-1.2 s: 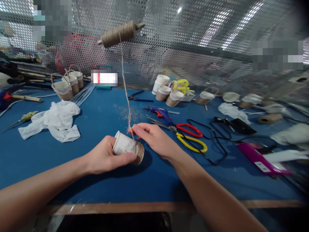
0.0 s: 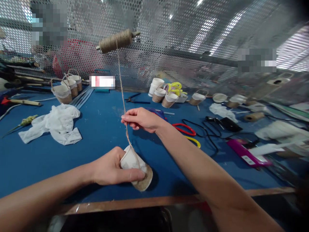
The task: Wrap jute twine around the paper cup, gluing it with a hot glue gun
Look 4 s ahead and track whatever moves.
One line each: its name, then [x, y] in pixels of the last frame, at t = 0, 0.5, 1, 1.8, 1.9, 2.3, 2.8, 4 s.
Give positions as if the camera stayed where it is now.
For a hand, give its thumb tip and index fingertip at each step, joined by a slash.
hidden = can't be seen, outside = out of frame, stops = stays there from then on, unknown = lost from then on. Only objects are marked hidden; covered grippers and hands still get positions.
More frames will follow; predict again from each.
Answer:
white paper cup wrapped with twine: [137, 169] [137, 172] [125, 146] [121, 139] stops
jute twine strand: [125, 116] [128, 113] [123, 109] [120, 109] [120, 109] stops
blue hot glue gun: [159, 114] [159, 114] [159, 114] [166, 107] [164, 112] [164, 132] [160, 139] [159, 138]
left hand: [145, 176]/[137, 189] [145, 175]/[137, 186] [132, 137]/[131, 146] [125, 132]/[124, 141] [126, 133]/[124, 142] [125, 132]/[125, 142] [125, 130]/[127, 139] [126, 131]/[128, 141]
right hand: [121, 114]/[124, 120] [123, 103]/[124, 107] [154, 103]/[151, 109] [160, 115]/[161, 117] [159, 121]/[161, 123] [155, 143]/[162, 149] [157, 147]/[155, 152] [160, 144]/[156, 151]

